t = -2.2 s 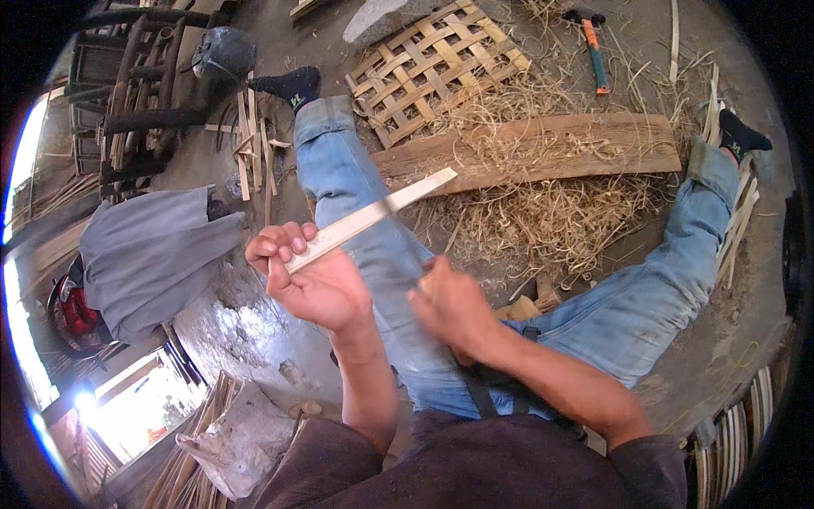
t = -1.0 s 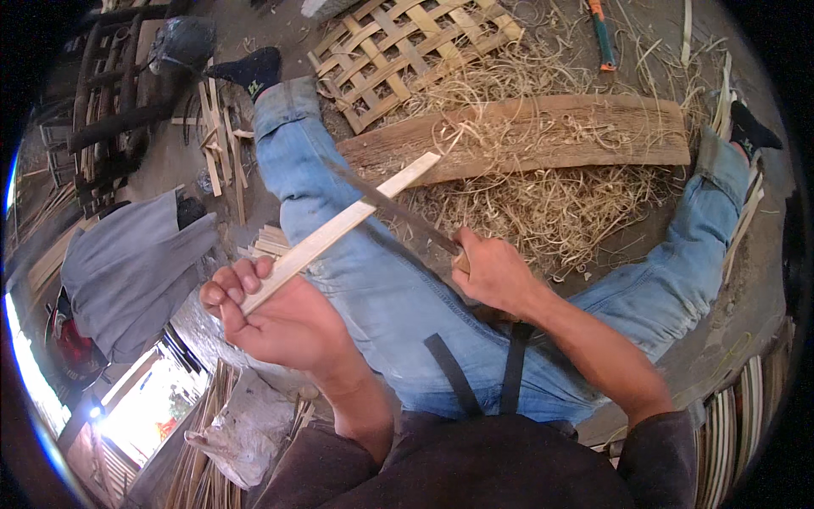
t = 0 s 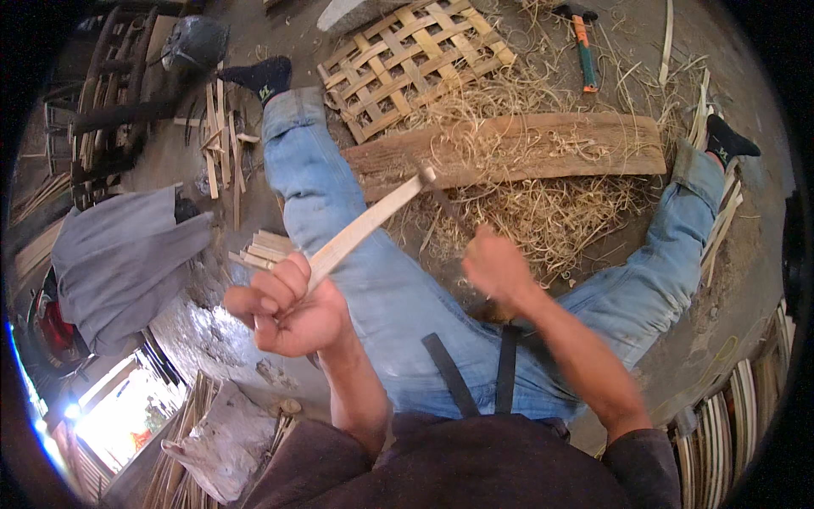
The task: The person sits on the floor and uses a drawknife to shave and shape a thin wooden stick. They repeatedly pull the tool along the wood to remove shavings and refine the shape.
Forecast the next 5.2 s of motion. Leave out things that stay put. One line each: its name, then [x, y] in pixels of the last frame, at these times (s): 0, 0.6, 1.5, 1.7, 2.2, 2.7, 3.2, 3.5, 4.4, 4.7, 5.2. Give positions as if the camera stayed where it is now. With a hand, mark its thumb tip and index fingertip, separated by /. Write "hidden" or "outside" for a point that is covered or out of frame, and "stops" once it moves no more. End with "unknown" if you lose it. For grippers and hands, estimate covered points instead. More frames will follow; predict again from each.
flat pale bamboo strip: [356, 232] [379, 228] [374, 239] [328, 249] [340, 245] [335, 246] [336, 241] [329, 245] [356, 236] [363, 232] [342, 241]
long knife with wooden handle: [448, 207] [457, 211] [458, 195] [468, 196] [372, 285] [401, 248] [440, 216] [445, 209] [437, 199] [439, 191] [405, 240]
left hand: [256, 315]/[266, 308] [289, 345]/[293, 336] [281, 359]/[291, 345] [221, 352]/[233, 348] [232, 305]/[229, 298] [227, 303]/[231, 297] [224, 305]/[230, 300] [222, 301]/[222, 295] [263, 323]/[266, 310] [271, 333]/[275, 319] [232, 306]/[237, 305]
right hand: [470, 257]/[481, 244] [467, 252]/[470, 234] [481, 244]/[491, 232] [486, 240]/[498, 229] [404, 313]/[414, 291] [450, 270]/[457, 257] [465, 252]/[474, 238] [474, 249]/[483, 237] [459, 241]/[467, 226] [464, 234]/[474, 221] [441, 273]/[451, 259]

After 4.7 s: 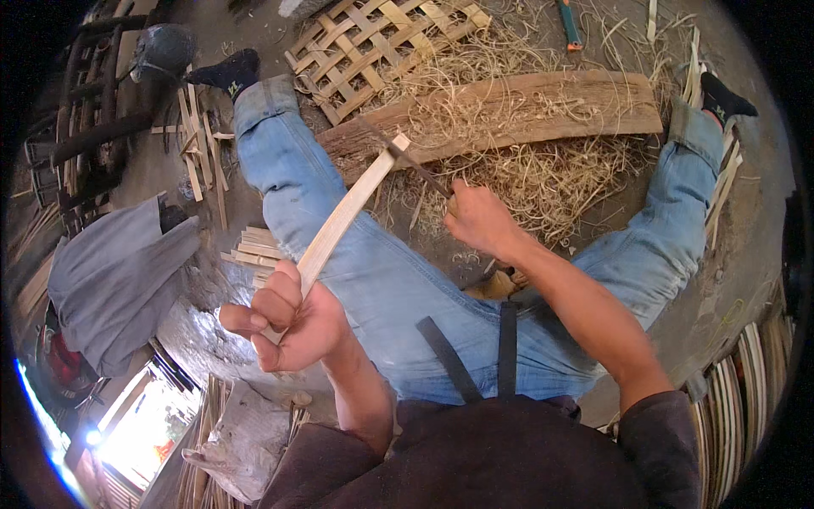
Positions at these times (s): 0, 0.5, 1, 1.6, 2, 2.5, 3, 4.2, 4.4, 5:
flat pale bamboo strip: [336, 227] [321, 240] [297, 237] [417, 235] [439, 287] [583, 200] [719, 244] [720, 230] stops
long knife with wooden handle: [422, 172] [392, 226] [444, 182] [456, 184] [456, 184] [456, 184] [456, 184] [447, 199] [447, 200] [437, 197]
left hand: [252, 343]/[257, 328] [218, 318]/[222, 316] [202, 333]/[205, 337] [247, 249]/[245, 257] [285, 176]/[280, 172] [352, 135]/[348, 116] [392, 147]/[397, 132] [304, 249]/[290, 255] [305, 245]/[293, 254] [287, 286]/[280, 285]
right hand: [452, 214]/[461, 200] [431, 257]/[439, 242] [474, 213]/[483, 199] [634, 225]/[602, 252] [570, 332]/[553, 321] [586, 349]/[585, 347] [705, 259]/[702, 264] [503, 261]/[502, 240] [499, 263]/[497, 242] [489, 260]/[482, 233]

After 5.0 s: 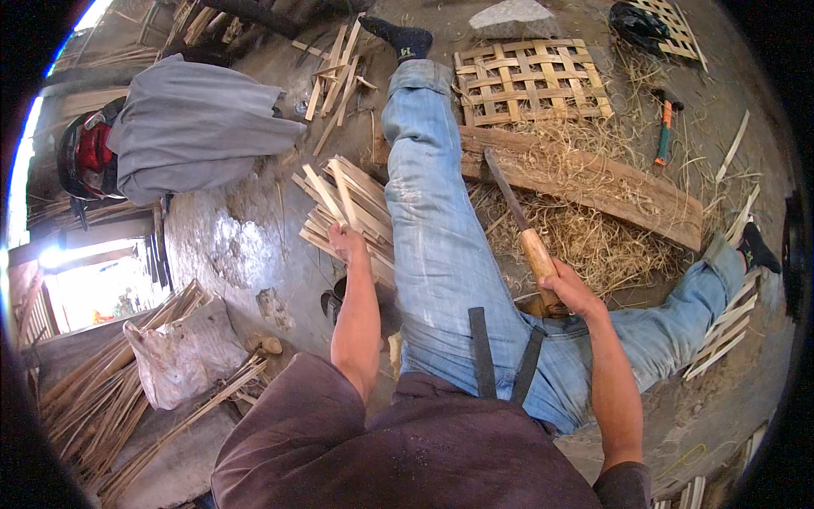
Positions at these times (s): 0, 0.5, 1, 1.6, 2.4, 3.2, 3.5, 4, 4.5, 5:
long knife with wooden handle: [520, 219] [522, 221] [580, 202] [560, 197] [541, 225] [481, 202] [483, 204] [466, 208] [489, 209] [470, 202]
bamboo strip with a knot: [326, 196] [295, 182] [383, 82] [469, 133] [494, 155] [505, 163] [501, 167] [497, 169] [516, 171] [517, 171]
narrow pale bamboo strip: [345, 197] [366, 208] [366, 208] [366, 208] [366, 208] hidden hidden hidden hidden hidden
left hand: [344, 228]/[338, 224] [312, 204]/[325, 195] [436, 94]/[428, 63] [394, 105]/[432, 93] [426, 133]/[470, 111] [433, 171]/[467, 158] [374, 180]/[430, 150] [394, 153]/[427, 165] [429, 154]/[455, 171] [426, 148]/[453, 167]
right hand: [541, 283]/[540, 264] [536, 275]/[538, 260] [570, 259]/[571, 239] [563, 265]/[569, 232] [542, 263]/[550, 243] [504, 237]/[521, 234] [503, 246]/[520, 232] [503, 262]/[518, 251] [518, 272]/[533, 253] [507, 261]/[521, 249]

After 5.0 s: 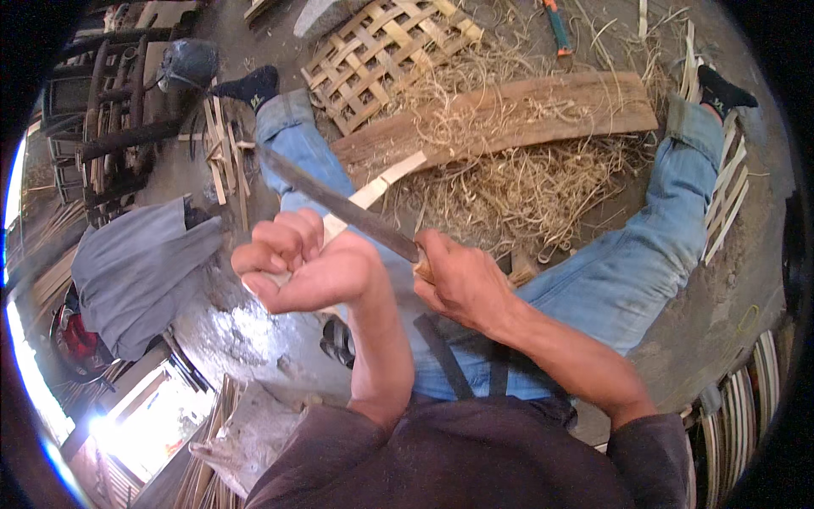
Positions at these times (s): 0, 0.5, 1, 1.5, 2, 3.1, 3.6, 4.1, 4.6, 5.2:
long knife with wooden handle: [369, 224] [379, 218] [413, 177] [378, 211] [401, 209] [415, 214] [425, 205] [446, 187] [373, 218] [372, 215]
bamboo strip with a knot: [343, 216] [342, 213] [331, 219] [333, 216] [334, 210] [344, 216] [347, 208] [342, 209] [315, 216] [321, 217]
left hand: [234, 278]/[276, 264] [234, 283]/[276, 264] [227, 316]/[269, 257] [244, 327]/[278, 251] [228, 314]/[270, 253] [239, 318]/[282, 258] [239, 317]/[282, 259] [244, 314]/[281, 248] [222, 296]/[257, 246] [253, 260]/[290, 231]
right hand: [425, 271]/[436, 248] [432, 273]/[437, 239] [447, 241]/[455, 219] [420, 252]/[419, 222] [431, 246]/[433, 220] [454, 242]/[457, 220] [459, 235]/[466, 218] [474, 225]/[483, 210] [413, 259]/[422, 239] [415, 255]/[421, 232]

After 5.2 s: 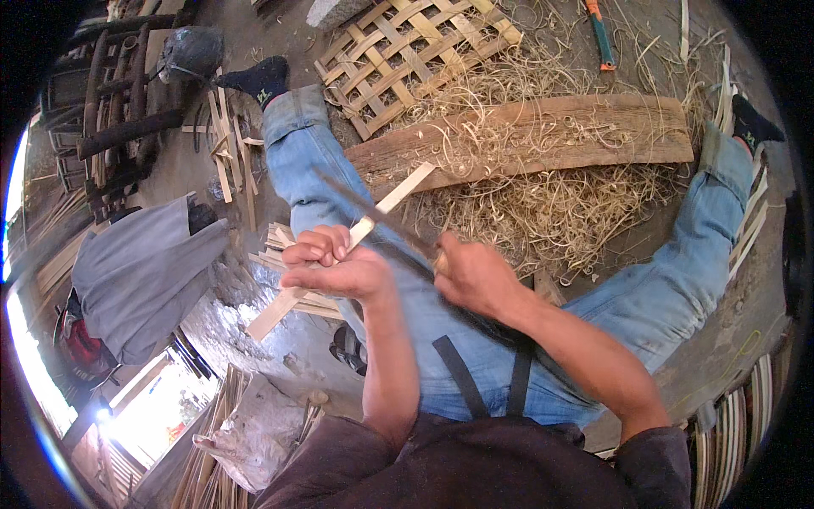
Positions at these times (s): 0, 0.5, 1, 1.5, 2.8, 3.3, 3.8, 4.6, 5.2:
long knife with wooden handle: [398, 229] [401, 230] [423, 222] [459, 209] [438, 217] [461, 207] [448, 218] [429, 224] [443, 215]
left hand: [271, 292]/[311, 255] [259, 269]/[306, 250] [257, 266]/[303, 249] [261, 257]/[308, 241] [310, 259]/[355, 238] [289, 268]/[338, 245] [299, 258]/[344, 236] [289, 239]/[335, 227] [284, 240]/[326, 229]
right hand: [442, 275]/[450, 251] [446, 271]/[456, 249] [466, 253]/[474, 232] [488, 249]/[500, 230] [475, 259]/[480, 234] [487, 250]/[498, 234] [487, 255]/[495, 235] [450, 273]/[460, 253] [468, 252]/[480, 235]

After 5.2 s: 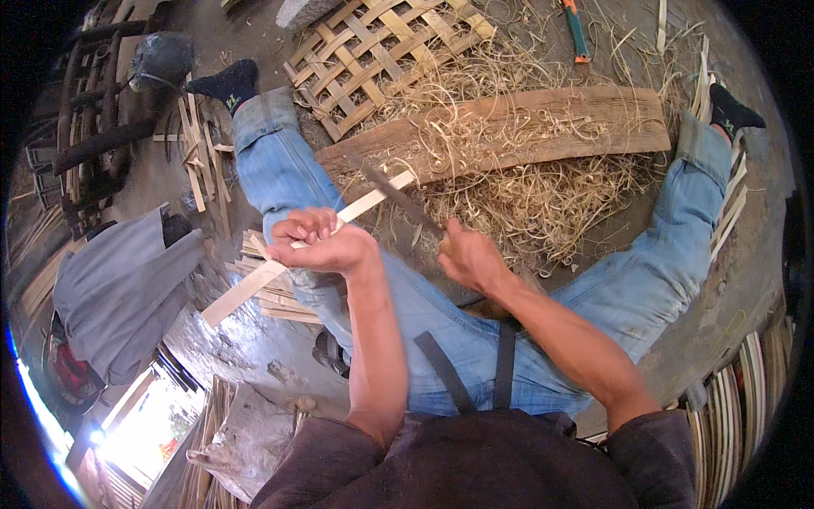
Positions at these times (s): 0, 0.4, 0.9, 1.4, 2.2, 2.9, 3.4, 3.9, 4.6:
long knife with wooden handle: [417, 214] [429, 199] [415, 195] [457, 225] [494, 89] [424, 307] [405, 250] [356, 301] [423, 252]
bamboo strip with a knot: [309, 241] [297, 249] [301, 254] [270, 291] [380, 293] [330, 209] [334, 246] [361, 238] [370, 249]
left hand: [257, 252]/[299, 237] [248, 267]/[289, 247] [263, 269]/[306, 246] [208, 369]/[240, 334] [241, 227]/[285, 171] [227, 227]/[206, 194] [257, 286]/[221, 229] [265, 286]/[240, 263] [278, 296]/[267, 268]
right hand: [445, 250]/[456, 233] [457, 242]/[468, 227] [438, 249]/[446, 226] [449, 251]/[458, 238] [383, 243]/[405, 165] [408, 361]/[430, 292] [437, 323]/[446, 276] [411, 364]/[415, 319] [433, 309]/[444, 280]

